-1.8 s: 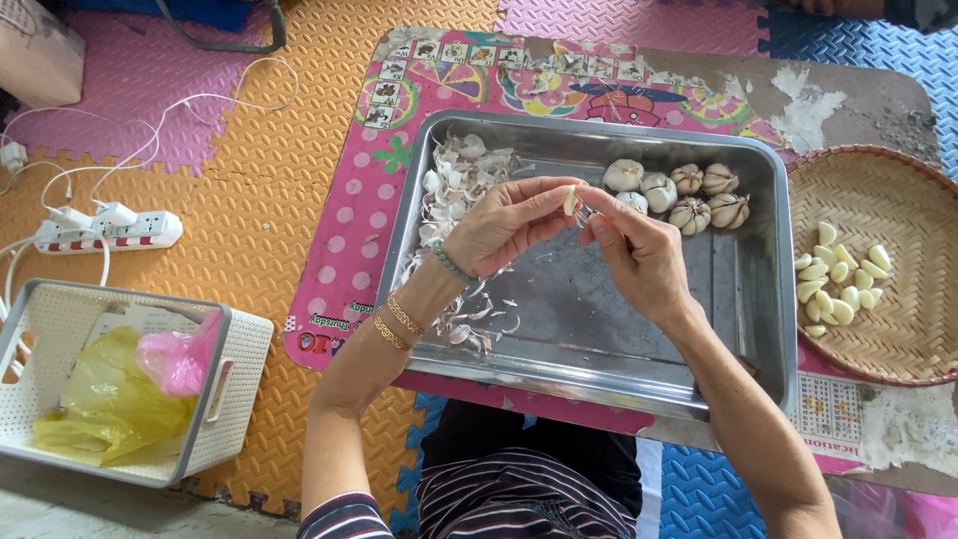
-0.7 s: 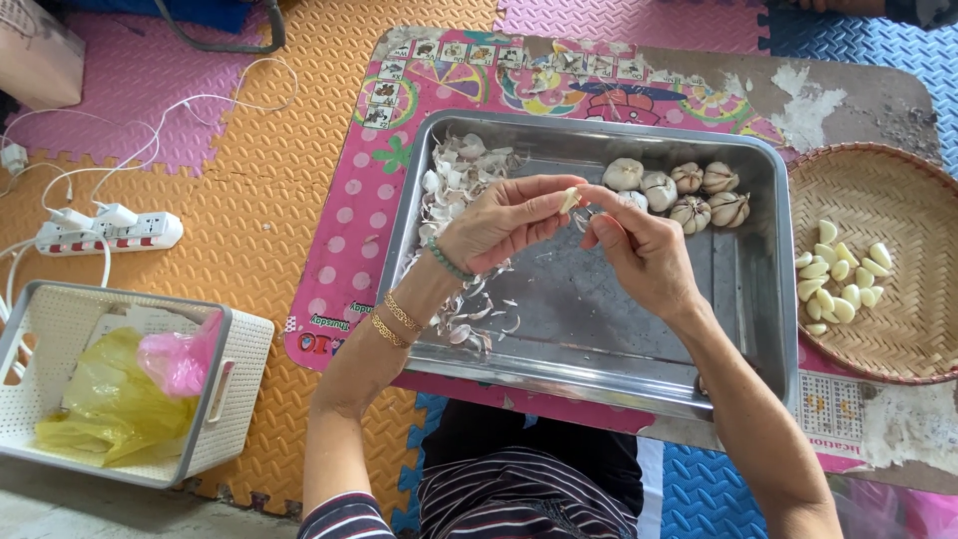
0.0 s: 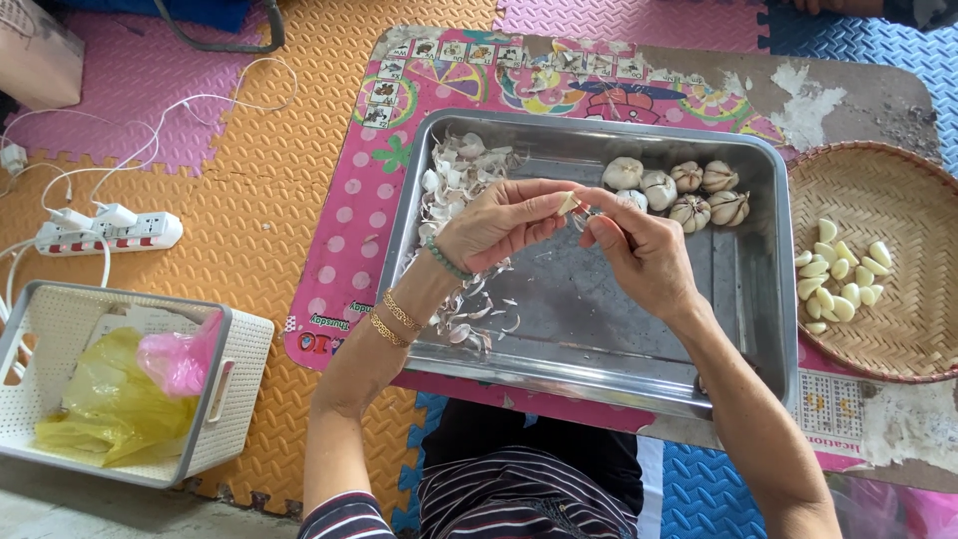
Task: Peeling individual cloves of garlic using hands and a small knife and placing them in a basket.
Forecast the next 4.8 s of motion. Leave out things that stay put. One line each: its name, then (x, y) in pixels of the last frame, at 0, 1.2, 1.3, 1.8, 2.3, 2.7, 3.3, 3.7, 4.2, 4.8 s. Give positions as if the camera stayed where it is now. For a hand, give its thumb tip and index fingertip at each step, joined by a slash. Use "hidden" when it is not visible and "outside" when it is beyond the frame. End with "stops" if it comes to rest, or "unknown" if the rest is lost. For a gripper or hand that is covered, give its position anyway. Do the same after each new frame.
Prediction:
garlic clove: (567, 202) (564, 194) (563, 193) (553, 185) (559, 186) (554, 179) (560, 184) (557, 179) (567, 183) (577, 184)
small knife: (590, 217) (598, 206) (598, 205) (601, 200) (590, 213) (589, 211) (585, 214) (587, 214) stops
left hand: (552, 198)/(569, 184) (549, 191)/(568, 167) (548, 190)/(566, 166) (546, 182)/(561, 159) (560, 201)/(555, 175) (555, 190)/(550, 165) (557, 189)/(558, 161) (544, 178)/(553, 155) (555, 183)/(563, 161) (568, 196)/(566, 180)
right hand: (596, 221)/(579, 192) (610, 205)/(593, 180) (612, 203)/(595, 179) (614, 201)/(599, 183) (605, 216)/(589, 187) (606, 212)/(590, 183) (599, 217)/(580, 190) (598, 218)/(581, 190) (600, 217)/(588, 182) (603, 215)/(594, 179)

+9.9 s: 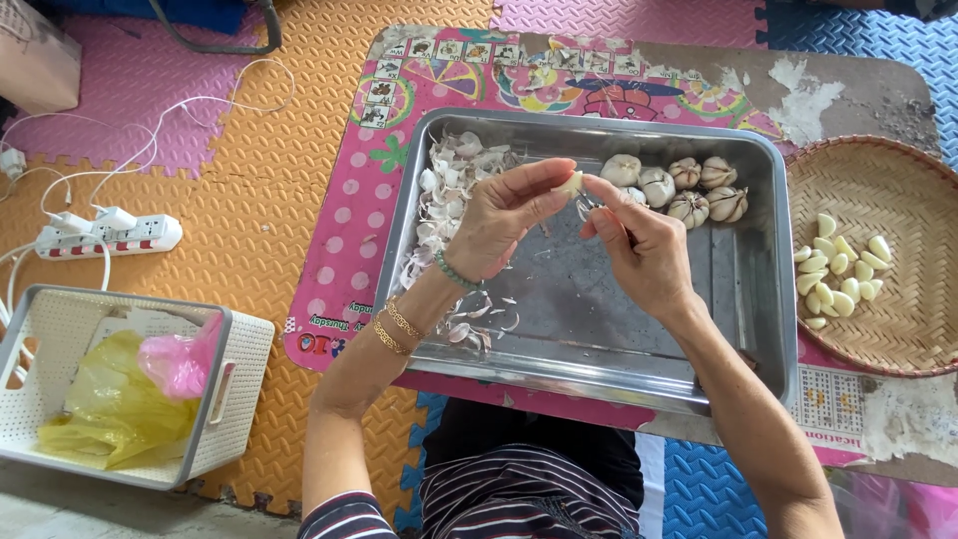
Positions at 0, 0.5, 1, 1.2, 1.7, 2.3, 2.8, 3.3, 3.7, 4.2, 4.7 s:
left hand: (562, 194)/(562, 160) (565, 195)/(567, 164) (564, 201)/(570, 169) (561, 201)/(566, 166) (568, 201)/(566, 163) (571, 205)/(568, 170) (560, 204)/(569, 170) (556, 202)/(565, 167) (569, 212)/(569, 172) stops
right hand: (596, 212)/(584, 177) (596, 210)/(580, 178) (598, 208)/(581, 181) (607, 204)/(590, 178) (600, 215)/(584, 182) (597, 209)/(583, 183) (610, 207)/(594, 183) (608, 210)/(594, 178) (600, 215)/(587, 183) (599, 212)/(585, 183) (615, 203)/(600, 180)

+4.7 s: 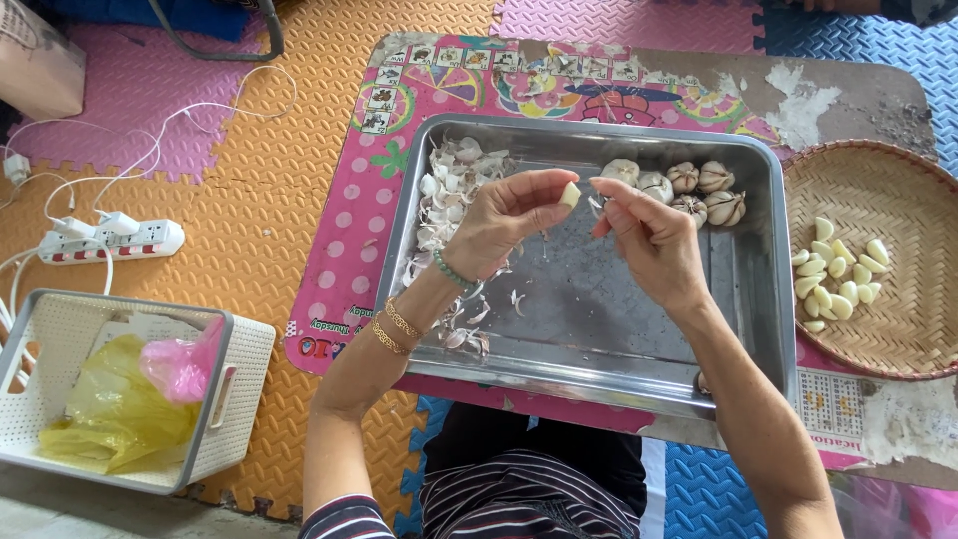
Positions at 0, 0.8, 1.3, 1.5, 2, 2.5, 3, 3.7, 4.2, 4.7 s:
left hand: (567, 213)/(568, 178) (569, 218)/(568, 186) (564, 213)/(566, 177) (556, 207)/(561, 171) (560, 210)/(566, 179) (563, 208)/(573, 177) (555, 192)/(572, 170) (551, 189)/(570, 178) (549, 187)/(570, 177) (551, 197)/(564, 182)
right hand: (614, 206)/(599, 183) (596, 218)/(580, 191) (610, 209)/(596, 185) (607, 213)/(594, 179) (601, 215)/(588, 189) (610, 209)/(593, 185) (613, 208)/(599, 178) (607, 215)/(591, 184) (607, 216)/(591, 191) (613, 208)/(597, 186)

